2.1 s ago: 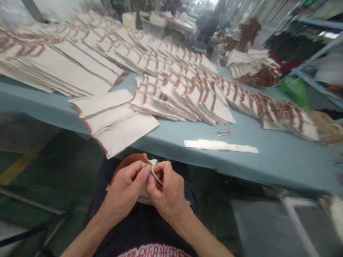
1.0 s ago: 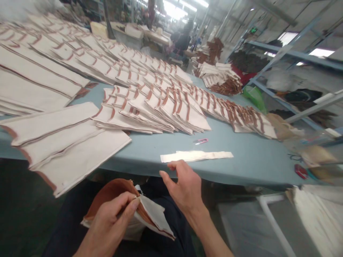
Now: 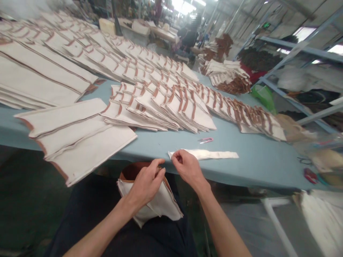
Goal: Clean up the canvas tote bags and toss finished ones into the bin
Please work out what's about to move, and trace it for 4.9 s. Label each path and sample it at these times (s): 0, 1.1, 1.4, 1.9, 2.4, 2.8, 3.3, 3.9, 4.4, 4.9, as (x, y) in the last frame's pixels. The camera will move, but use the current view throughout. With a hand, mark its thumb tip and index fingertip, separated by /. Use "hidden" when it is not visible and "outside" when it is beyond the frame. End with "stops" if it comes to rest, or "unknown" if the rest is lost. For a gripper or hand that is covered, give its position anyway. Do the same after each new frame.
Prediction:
white fabric strip: (204, 154) (209, 153) (209, 153) (204, 153) (205, 155) (202, 151) (212, 149) (220, 151) (243, 152) (263, 150)
left hand: (164, 169)/(166, 164) (179, 158)/(179, 163) (179, 157)/(179, 163) (173, 157)/(173, 163) (172, 163)/(173, 153) (175, 164)/(176, 153) (174, 165)/(176, 152) (172, 165)/(176, 152) (171, 166)/(175, 152) (174, 160)/(172, 147)
right hand: (175, 157)/(174, 161) (184, 157)/(182, 161) (186, 157)/(184, 160) (195, 150)/(193, 155) (187, 153)/(189, 156) (200, 150)/(199, 154) (227, 148)/(226, 153) (244, 134)/(239, 134) (265, 135)/(260, 136) (281, 129)/(282, 136)

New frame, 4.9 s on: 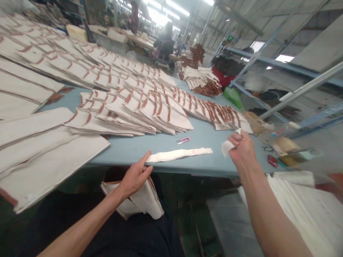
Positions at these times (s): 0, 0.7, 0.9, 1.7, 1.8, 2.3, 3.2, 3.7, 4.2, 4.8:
cream canvas bag with brown lining: (137, 200) (137, 200) (137, 200) (125, 247) (125, 249) (122, 255) (115, 249) (106, 245) (105, 240) (104, 238)
white fabric strip: (229, 145) (121, 209) (104, 215) (76, 242) (81, 238) (83, 247) (98, 212) (96, 241) (105, 224) outside
left hand: (151, 165)/(149, 152) (137, 181)/(139, 169) (127, 195)/(127, 164) (91, 236)/(92, 229) (96, 233)/(95, 228) (104, 233)/(107, 226) (80, 233)/(72, 255) (37, 237)/outside (72, 250)/outside (58, 248)/outside
right hand: (237, 126)/(238, 131) (131, 139)/(137, 148) (119, 151)/(135, 160) (126, 205)/(135, 196) (133, 204)/(138, 191) (93, 241)/(74, 249) (96, 208)/(98, 224) (100, 234)/(98, 244) (107, 218)/(108, 225) (73, 252)/outside

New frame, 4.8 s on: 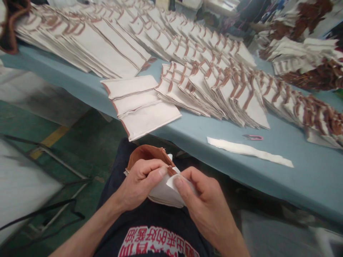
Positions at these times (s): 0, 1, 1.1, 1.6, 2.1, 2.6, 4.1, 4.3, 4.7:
cream canvas bag with brown lining: (158, 180) (154, 179) (155, 180) (154, 178) (152, 173) (150, 175) (148, 176) (149, 181) (150, 180)
white fabric strip: (174, 182) (176, 176) (177, 176) (175, 174) (175, 173) (174, 176) (167, 190) stops
left hand: (166, 170)/(167, 186) (163, 167)/(165, 181) (163, 167)/(164, 180) (164, 170)/(164, 177) (163, 172)/(167, 177) (158, 172)/(162, 180) (156, 177)/(163, 188) (155, 177)/(164, 187) (156, 175)/(166, 182)
right hand: (175, 177)/(179, 194) (171, 170)/(178, 186) (171, 169)/(177, 183) (169, 166)/(174, 180) (169, 166)/(173, 179) (166, 170)/(172, 182) (162, 177)/(170, 189) (163, 175)/(171, 189) (165, 173)/(176, 188)

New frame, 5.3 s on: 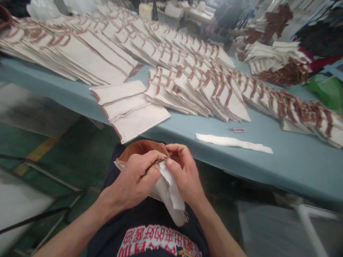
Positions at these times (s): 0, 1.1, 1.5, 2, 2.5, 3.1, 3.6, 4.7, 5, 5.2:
cream canvas bag with brown lining: (153, 178) (158, 183) (157, 186) (155, 187) (151, 183) (154, 182) (151, 187) (149, 185) (145, 183) (156, 184)
white fabric strip: (174, 190) (161, 199) (164, 207) (165, 208) (162, 210) (163, 213) (164, 214) (156, 222) (157, 219) (170, 215)
left hand: (158, 165)/(165, 172) (148, 166)/(156, 172) (151, 170)/(161, 176) (152, 177)/(164, 173) (153, 172)/(150, 187) (157, 179)/(143, 195) (164, 193)/(143, 203) (159, 208)/(142, 202) (136, 182)/(146, 188) (144, 169)/(141, 175)
right hand: (166, 159)/(168, 151) (162, 166)/(172, 174) (159, 173)/(168, 175) (163, 172)/(167, 176) (165, 176)/(166, 185) (169, 178)/(179, 191) (163, 173)/(168, 194) (154, 198)/(167, 210) (164, 190)/(167, 199) (179, 180)/(182, 192)

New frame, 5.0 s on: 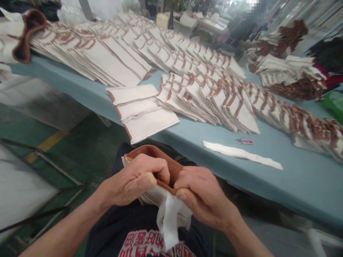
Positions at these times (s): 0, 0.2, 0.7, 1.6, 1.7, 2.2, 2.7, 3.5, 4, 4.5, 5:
cream canvas bag with brown lining: (160, 186) (168, 187) (173, 184) (164, 188) (163, 189) (159, 190) (159, 190) (155, 193) (154, 195) (155, 194) (158, 192)
white fabric strip: (170, 223) (183, 220) (195, 208) hidden hidden hidden hidden hidden hidden hidden hidden
left hand: (158, 183)/(157, 190) (158, 171)/(152, 176) (173, 180)/(168, 188) (164, 168)/(171, 174) (164, 167)/(170, 173) (163, 167)/(164, 172) (160, 159)/(155, 171) (159, 165)/(156, 173) (159, 168)/(157, 174) (158, 167)/(155, 173) (159, 168)/(156, 176)
right hand: (179, 195)/(178, 203) (194, 186)/(194, 198) (198, 174)/(196, 174) (178, 171)/(181, 179) (174, 174)/(179, 178) (171, 173)/(174, 179) (170, 170)/(172, 175) (167, 172)/(169, 179) (168, 170)/(171, 181) (167, 170)/(170, 179) (166, 171)/(172, 181)

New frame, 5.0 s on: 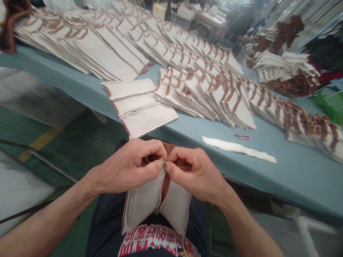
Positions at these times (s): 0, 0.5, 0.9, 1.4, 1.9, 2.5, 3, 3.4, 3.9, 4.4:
cream canvas bag with brown lining: (159, 187) (162, 188) (163, 182) (166, 185) (162, 184) stops
left hand: (160, 163)/(157, 171) (169, 173)/(158, 174) (164, 167)/(164, 176) (168, 169)/(167, 179) (166, 165)/(162, 176) (168, 169)/(162, 180) (171, 172)/(163, 181) (169, 179)/(164, 187) (165, 172)/(163, 176) (169, 169)/(168, 176)
right hand: (167, 166)/(173, 175) (172, 173)/(174, 182) (176, 170)/(176, 177) (178, 172)/(181, 177) (176, 167)/(174, 173) (178, 169)/(178, 180) (187, 167)/(184, 177) (185, 175)/(187, 181) (183, 171)/(184, 179) (180, 168)/(180, 174)

